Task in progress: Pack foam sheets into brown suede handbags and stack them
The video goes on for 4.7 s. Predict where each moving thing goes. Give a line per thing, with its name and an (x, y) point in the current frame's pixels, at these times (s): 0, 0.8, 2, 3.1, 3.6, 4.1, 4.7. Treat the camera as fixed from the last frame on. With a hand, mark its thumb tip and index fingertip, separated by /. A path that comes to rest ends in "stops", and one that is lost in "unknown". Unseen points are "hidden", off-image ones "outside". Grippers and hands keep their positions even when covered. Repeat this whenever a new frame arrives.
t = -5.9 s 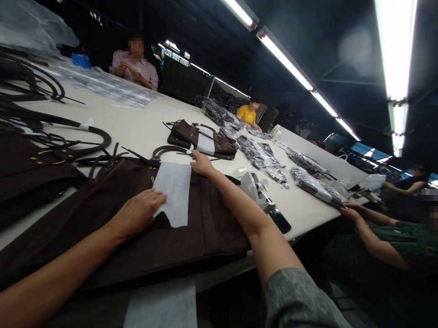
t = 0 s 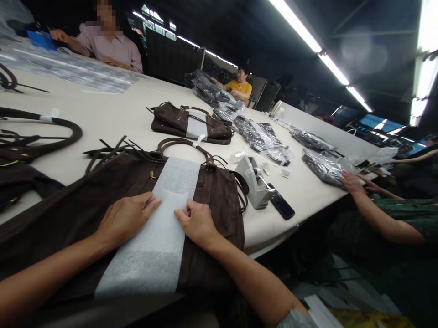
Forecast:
white foam sheet: (159, 223) (170, 197) hidden hidden hidden hidden (166, 220)
piece of clear tape: hidden hidden hidden hidden (274, 189) (272, 202) (178, 201)
left hand: (159, 200)/(151, 209) (164, 214)/(171, 209) unknown
right hand: (176, 212)/(186, 216) (174, 214)/(174, 211) (276, 182)/(273, 187) (267, 180)/(270, 184) (278, 190)/(279, 198) (270, 205)/(269, 213) (182, 191)/(182, 196)

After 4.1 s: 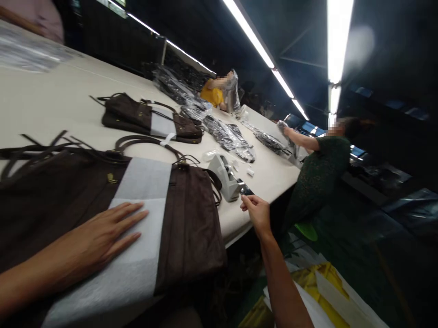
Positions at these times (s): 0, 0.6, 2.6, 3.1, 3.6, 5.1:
piece of clear tape: (241, 192) (147, 203) (155, 198) stops
piece of clear tape: hidden hidden hidden (242, 181) (241, 191) (141, 206)
right hand: (239, 195)/(239, 202) (150, 193)/(151, 198) (235, 176)/(237, 179) (246, 181)/(248, 187) (237, 192)/(236, 199) (130, 209)/(146, 207)

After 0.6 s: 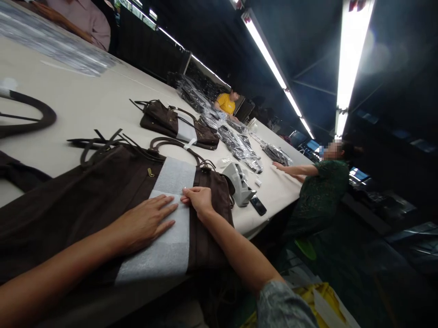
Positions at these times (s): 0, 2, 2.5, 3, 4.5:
piece of clear tape: hidden hidden (255, 190) (254, 198) (170, 198)
right hand: (182, 189)/(183, 192) (250, 184)/(251, 187) (261, 189)/(261, 195) (253, 199)/(251, 204) (166, 199)/(179, 199)

